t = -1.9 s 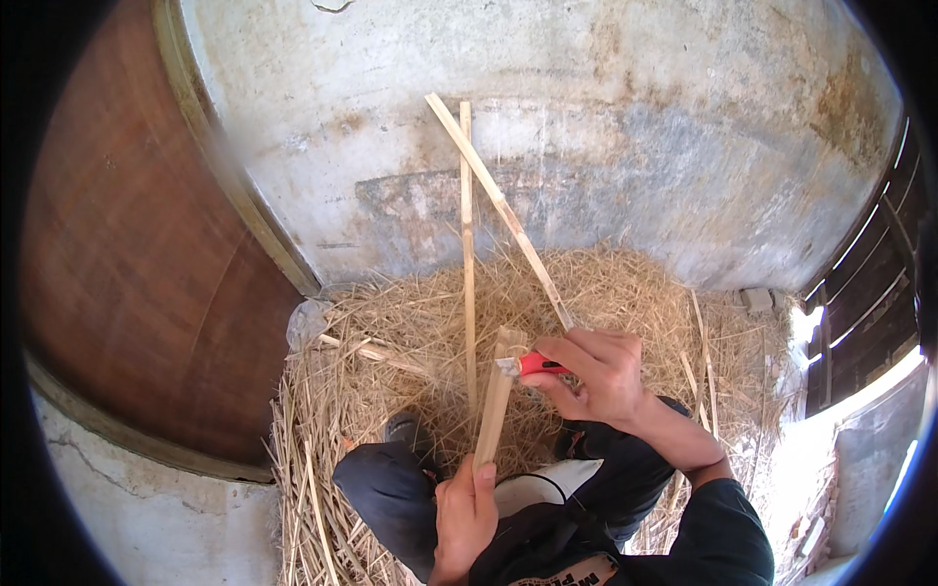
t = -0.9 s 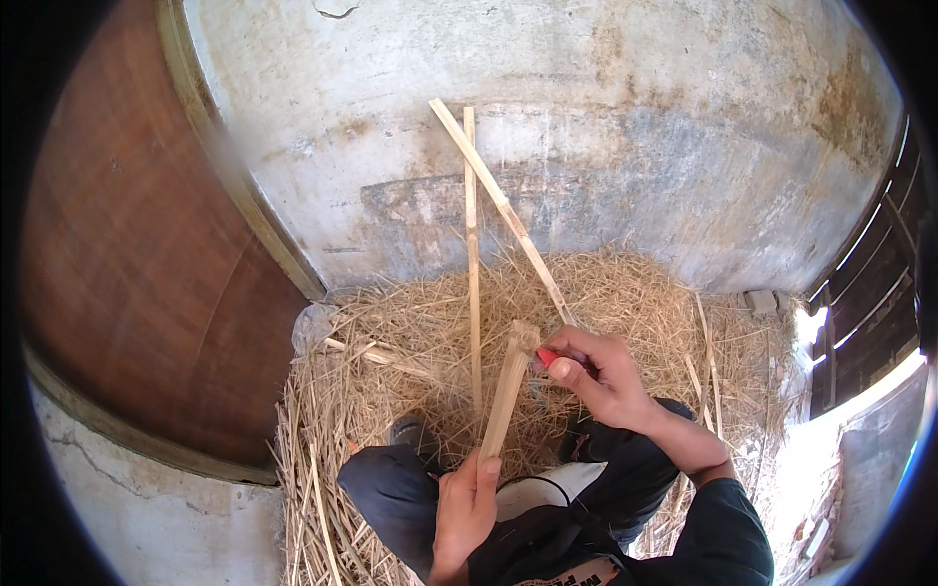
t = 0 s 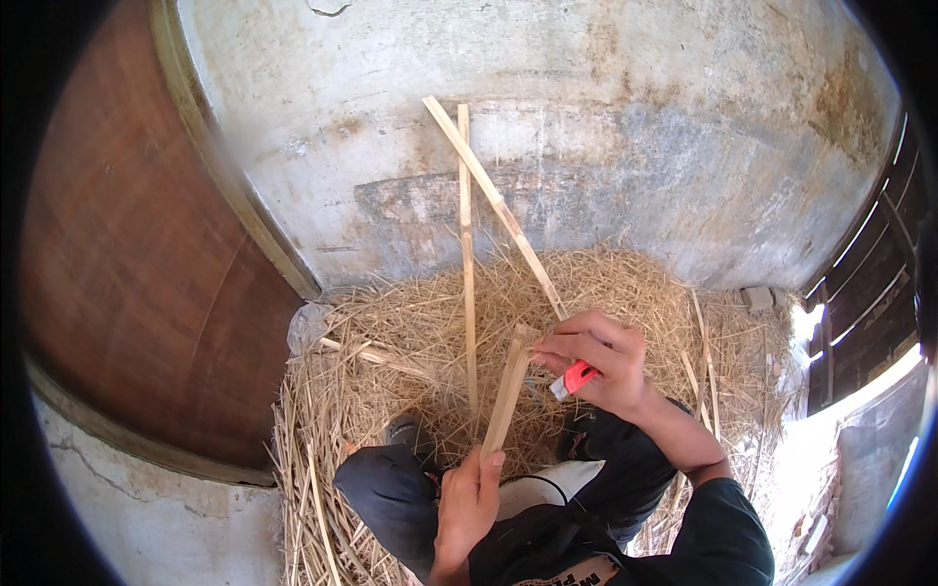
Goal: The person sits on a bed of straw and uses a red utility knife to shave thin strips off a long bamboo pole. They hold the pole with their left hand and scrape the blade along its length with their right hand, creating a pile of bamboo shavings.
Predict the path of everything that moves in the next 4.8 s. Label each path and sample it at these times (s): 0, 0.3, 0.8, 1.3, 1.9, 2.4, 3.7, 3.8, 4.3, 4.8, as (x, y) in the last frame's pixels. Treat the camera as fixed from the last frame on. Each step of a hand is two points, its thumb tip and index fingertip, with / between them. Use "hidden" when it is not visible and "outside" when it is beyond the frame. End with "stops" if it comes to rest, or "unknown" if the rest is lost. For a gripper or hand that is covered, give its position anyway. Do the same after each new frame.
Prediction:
red utility knife: (580, 375) (574, 374) (592, 346) (582, 348) (523, 396) (541, 371) (535, 388) (531, 397) (523, 392) (535, 376)
left hand: (497, 453)/(494, 465) (498, 455)/(497, 464) (502, 459)/(502, 464) (479, 455)/(483, 485) (486, 454)/(486, 464) (488, 460)/(488, 468) (474, 465)/(484, 494) (473, 464)/(484, 496) (475, 462)/(486, 497) (478, 471)/(489, 510)
right hand: (542, 361)/(541, 343) (543, 359)/(546, 350) (548, 360)/(551, 349) (549, 376)/(559, 339) (516, 412)/(527, 379) (528, 390)/(541, 362) (526, 407)/(535, 374) (522, 416)/(531, 383) (515, 406)/(528, 377) (522, 386)/(539, 360)

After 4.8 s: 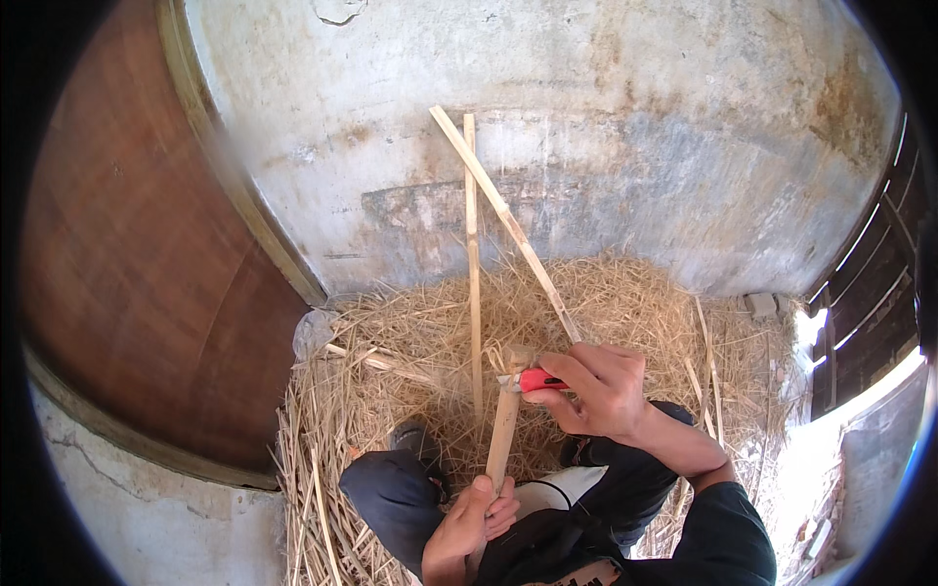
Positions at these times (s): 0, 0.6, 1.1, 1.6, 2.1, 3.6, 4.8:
red utility knife: (539, 379) (585, 318) (578, 354) (609, 304) (571, 351) (502, 439) (504, 432)
long split bamboo pole: (498, 453) (493, 450) (517, 445) (523, 434) (482, 366) (497, 321) (502, 323)
left hand: (484, 474)/(494, 513) (473, 468)/(490, 504) (485, 459)/(520, 496) (484, 536)/(494, 545) (449, 466)/(480, 501) (499, 462)/(490, 456) (489, 451)/(482, 452)
right hand: (527, 389)/(544, 365) (573, 335)/(565, 321) (536, 371)/(521, 354) (580, 306)/(561, 292) (536, 371)/(516, 340) (503, 452)/(507, 423) (500, 444)/(513, 415)

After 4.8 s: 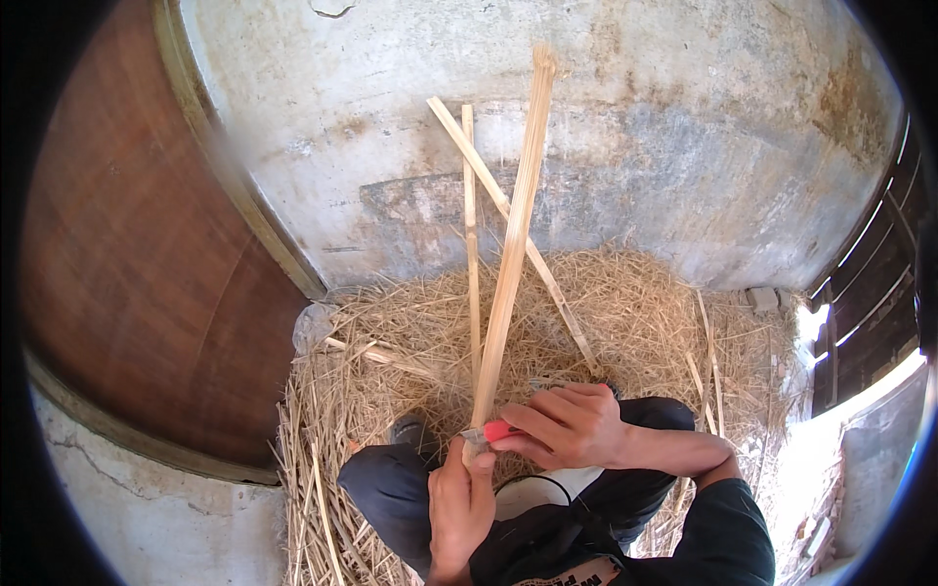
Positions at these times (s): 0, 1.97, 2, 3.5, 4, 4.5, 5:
red utility knife: (501, 429) (514, 438) (514, 438) (603, 344) (528, 444) (532, 443) (585, 375)
long split bamboo pole: (500, 318) (519, 327) (519, 327) (536, 373) (542, 339) (546, 337) (557, 362)
left hand: (487, 448)/(480, 449) (492, 453)/(486, 455) (493, 454)/(486, 456) (489, 485)/(493, 481) (504, 465)/(495, 451) (509, 468)/(497, 457) (513, 486)/(501, 476)
right hand: (498, 442)/(511, 412) (512, 450)/(522, 422) (513, 449)/(524, 421) (589, 349)/(593, 337) (520, 460)/(530, 430) (526, 453)/(539, 423) (569, 383)/(583, 362)

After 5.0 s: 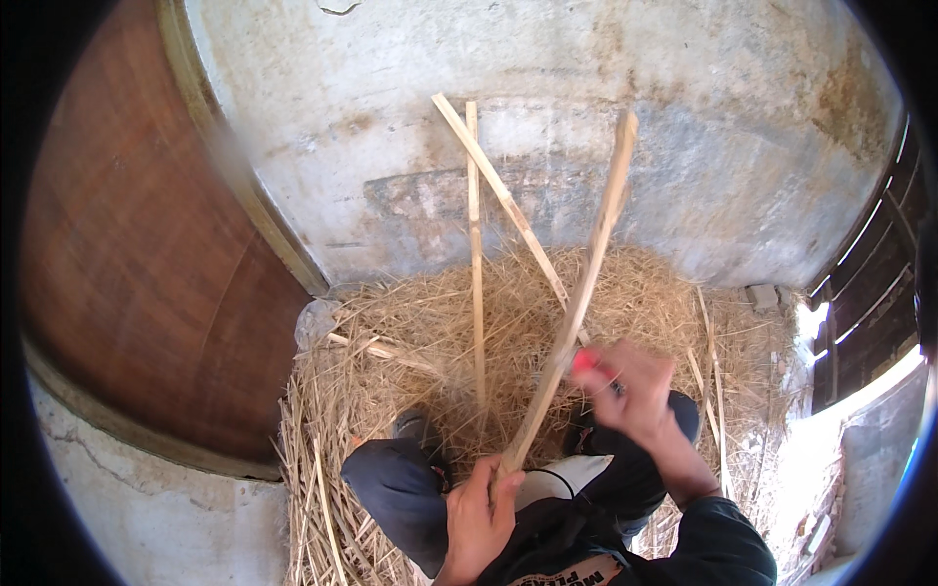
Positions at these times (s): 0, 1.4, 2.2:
red utility knife: (589, 363) (621, 327) (523, 435)
long split bamboo pole: (561, 352) (483, 346) (536, 318)
left hand: (518, 475)/(507, 466) (448, 462)/(477, 476) (502, 461)/(494, 447)
right hand: (573, 371)/(587, 351) (611, 358)/(619, 325) (517, 452)/(523, 418)

